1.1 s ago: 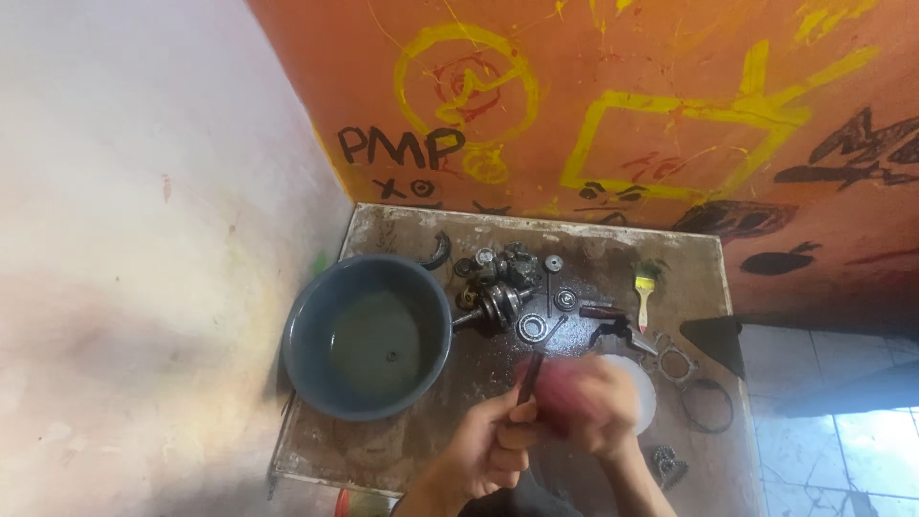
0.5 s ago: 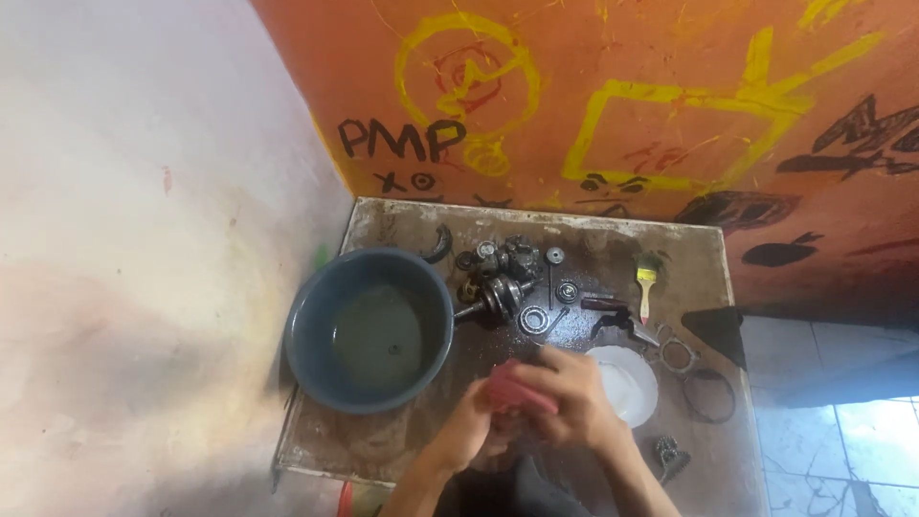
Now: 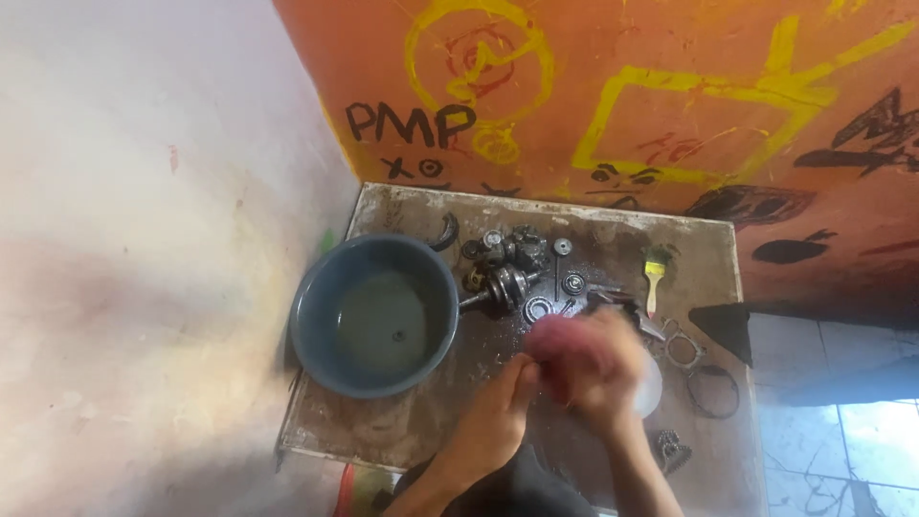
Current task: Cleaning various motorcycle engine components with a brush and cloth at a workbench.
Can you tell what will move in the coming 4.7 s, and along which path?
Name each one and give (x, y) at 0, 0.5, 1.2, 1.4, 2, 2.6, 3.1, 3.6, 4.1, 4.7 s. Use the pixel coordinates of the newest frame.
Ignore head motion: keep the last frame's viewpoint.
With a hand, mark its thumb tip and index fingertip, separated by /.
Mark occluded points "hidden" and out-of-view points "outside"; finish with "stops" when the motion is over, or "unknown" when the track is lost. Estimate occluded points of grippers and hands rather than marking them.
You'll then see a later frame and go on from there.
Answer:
red cloth: (564, 352) (582, 353) (543, 379) (567, 370) (617, 400) (525, 342) (537, 329) (579, 330) (572, 336) (568, 344)
long black chain guide: hidden (551, 378) (561, 335) (551, 365) (529, 334) hidden hidden hidden hidden hidden
left hand: (533, 374)/(536, 366) (530, 376)/(518, 415) (525, 394)/(532, 375) (522, 389)/(528, 371) (510, 347)/(506, 336) (524, 369)/(526, 349) (518, 373)/(516, 370) (531, 367)/(548, 378) (541, 371)/(555, 397) (517, 354)/(539, 372)
right hand: (576, 342)/(566, 325) (585, 363)/(559, 346) (552, 363)/(541, 348) (561, 353)/(552, 347) (678, 334)/(636, 329) (520, 359)/(561, 319) (535, 342)/(536, 331) (566, 329)/(586, 296) (577, 323)/(586, 309) (538, 345)/(550, 333)

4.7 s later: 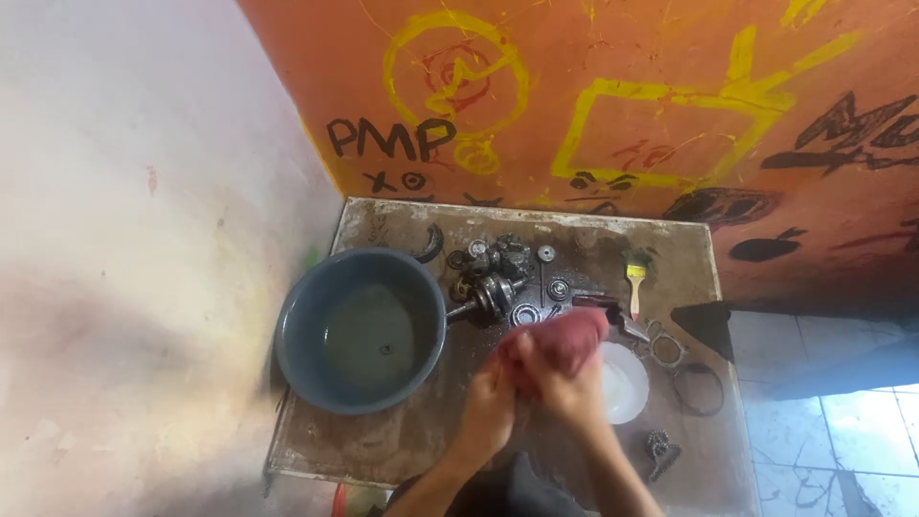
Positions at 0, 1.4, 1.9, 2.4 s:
red cloth: (556, 345) (524, 376) (511, 407) (548, 383)
long black chain guide: hidden (550, 357) (503, 330) (504, 340)
left hand: (506, 357)/(529, 374) (475, 356)/(509, 352) (503, 334)/(519, 341) (449, 326)/(459, 325)
right hand: (526, 347)/(538, 335) (512, 385)/(508, 366) (527, 393)/(543, 328) (565, 369)/(550, 350)

